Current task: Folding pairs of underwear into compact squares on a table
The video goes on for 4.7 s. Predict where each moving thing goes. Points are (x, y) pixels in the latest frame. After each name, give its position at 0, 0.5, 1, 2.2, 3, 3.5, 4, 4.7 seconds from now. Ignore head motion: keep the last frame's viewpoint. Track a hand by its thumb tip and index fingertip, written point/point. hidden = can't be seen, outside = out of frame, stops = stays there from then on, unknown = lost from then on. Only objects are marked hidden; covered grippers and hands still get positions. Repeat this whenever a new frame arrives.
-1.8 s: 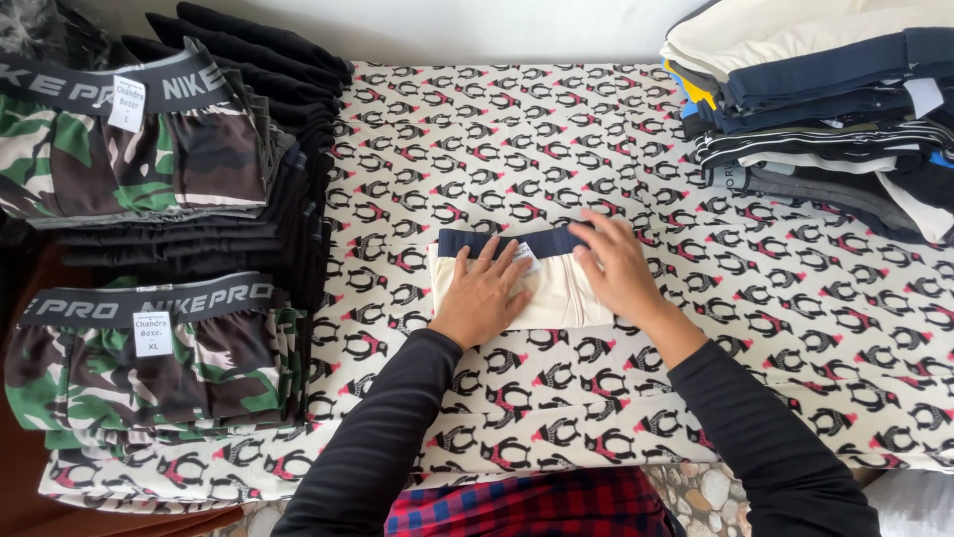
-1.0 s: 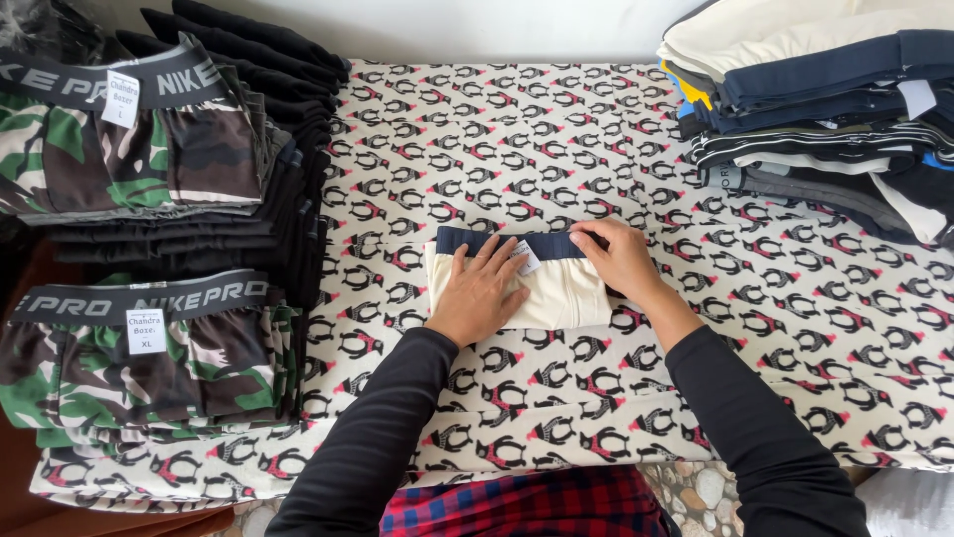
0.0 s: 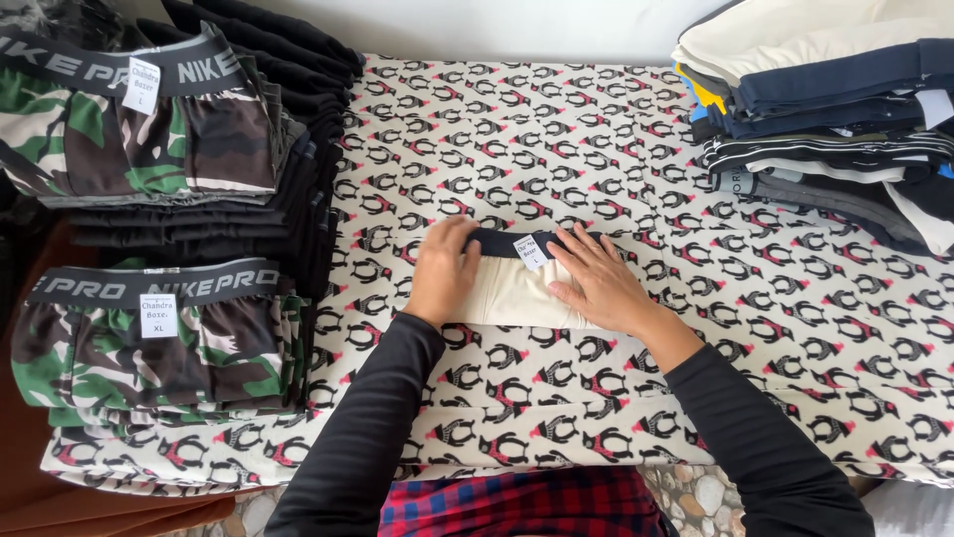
left hand: (476, 245)/(477, 223) (465, 232)/(456, 228) (457, 235)/(427, 245) (480, 266)/(471, 230) (493, 269)/(482, 234) (500, 275)/(481, 235) stops
right hand: (548, 285)/(549, 247) (550, 284)/(548, 250) (548, 283)/(546, 247) (580, 241)/(588, 217) (584, 241)/(590, 220) (551, 275)/(558, 239) (548, 280)/(555, 237) (548, 266)/(524, 246)

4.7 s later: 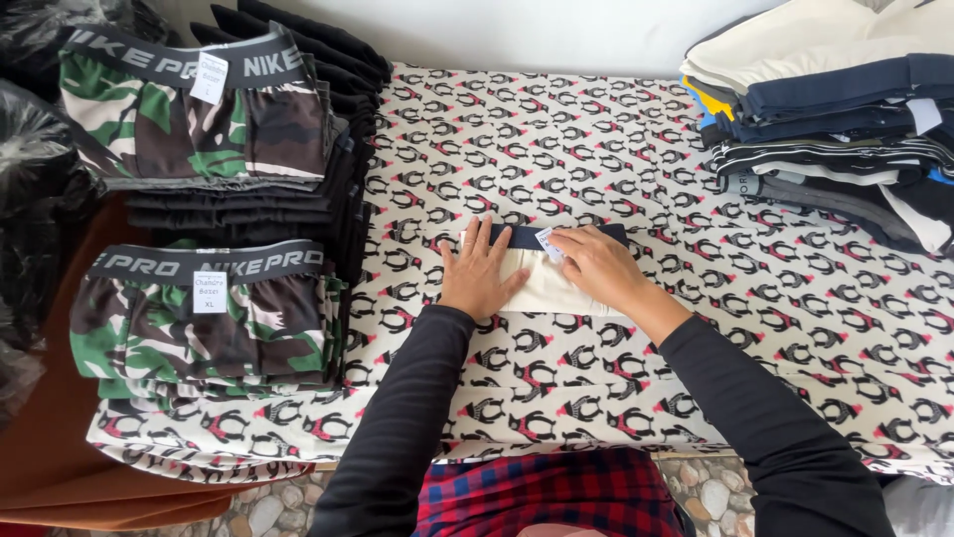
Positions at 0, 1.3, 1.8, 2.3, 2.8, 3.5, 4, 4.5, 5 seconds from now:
cream boxer briefs with navy waistband: (544, 270) (544, 270) (544, 270) (544, 270) (544, 270) (544, 270) (540, 268) (511, 262) (212, 298)
left hand: (529, 269)/(507, 229) (530, 272)/(541, 251) (529, 271)/(538, 248) (527, 258)/(528, 239) (475, 232)/(466, 219) (476, 231)/(445, 222) (474, 241)/(458, 232) (422, 239)/(432, 230) (51, 258)/(69, 254)
right hand: (570, 259)/(548, 239) (569, 251)/(564, 226) (570, 252)/(567, 225) (566, 256)/(569, 224) (608, 235)/(615, 216) (606, 237)/(626, 227) (608, 255)/(624, 241) (592, 256)/(578, 238) (339, 310)/(311, 276)

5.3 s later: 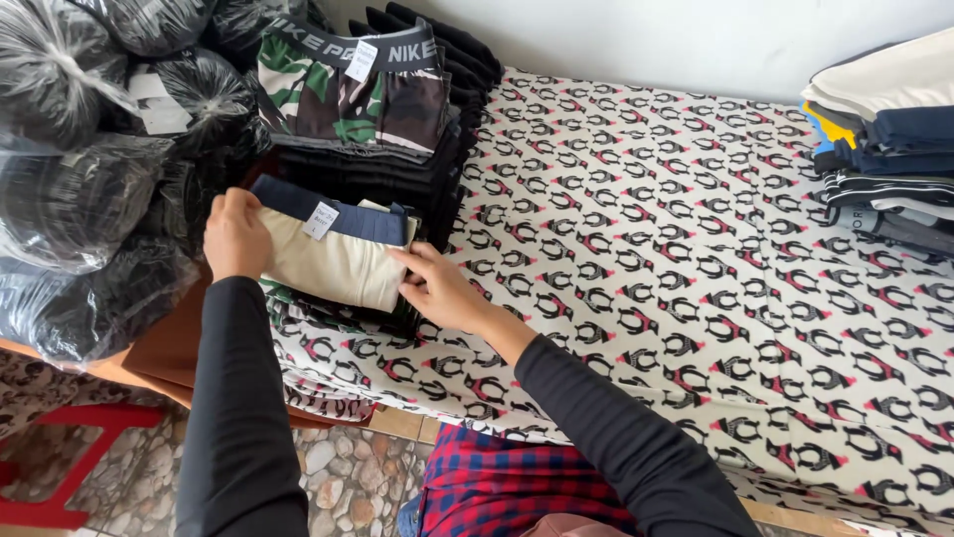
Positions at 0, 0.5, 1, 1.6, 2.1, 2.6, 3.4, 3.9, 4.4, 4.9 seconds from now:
cream boxer briefs with navy waistband: (899, 81) (899, 81) (899, 81) (899, 81) (899, 81) outside (732, 237) (705, 243) (667, 234) (657, 243)
left hand: (248, 213)/(253, 210) (323, 205)/(294, 193) (339, 212)/(308, 198) (508, 235)/(495, 193) (590, 275)/(579, 250) (592, 274)/(583, 252) (610, 290)/(620, 241) (587, 253)/(581, 256) (539, 227)/(531, 242) (515, 205)/(514, 205)
right hand: (403, 287)/(389, 251) (379, 270)/(374, 233) (394, 287)/(386, 242) (718, 194)/(734, 162) (867, 144)/(893, 129) (906, 134)/(914, 134) (605, 269)/(610, 266) (650, 278)/(658, 268) (728, 267)/(728, 259) (813, 256)/(825, 235)

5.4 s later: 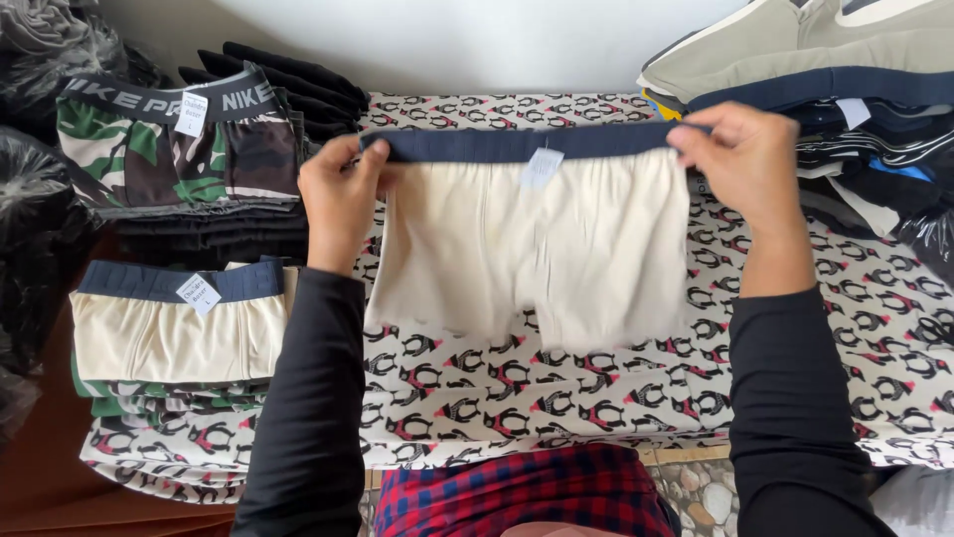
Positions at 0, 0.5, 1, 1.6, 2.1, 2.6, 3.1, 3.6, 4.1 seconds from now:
cream boxer briefs with navy waistband: (532, 234) (524, 226) (529, 268) stops
left hand: (380, 149)/(378, 153) (430, 285)/(435, 282) (423, 346)/(434, 341) (553, 357)/(563, 317) (562, 353)/(574, 320) (561, 350)/(573, 317) (519, 256)/(520, 237) (465, 218)/(454, 199) (456, 218)/(438, 196)
right hand: (676, 134)/(683, 123) (656, 261)/(645, 252) (663, 329)/(647, 326) (569, 281)/(557, 256) (604, 224)/(612, 202) (534, 259)/(537, 226) stops

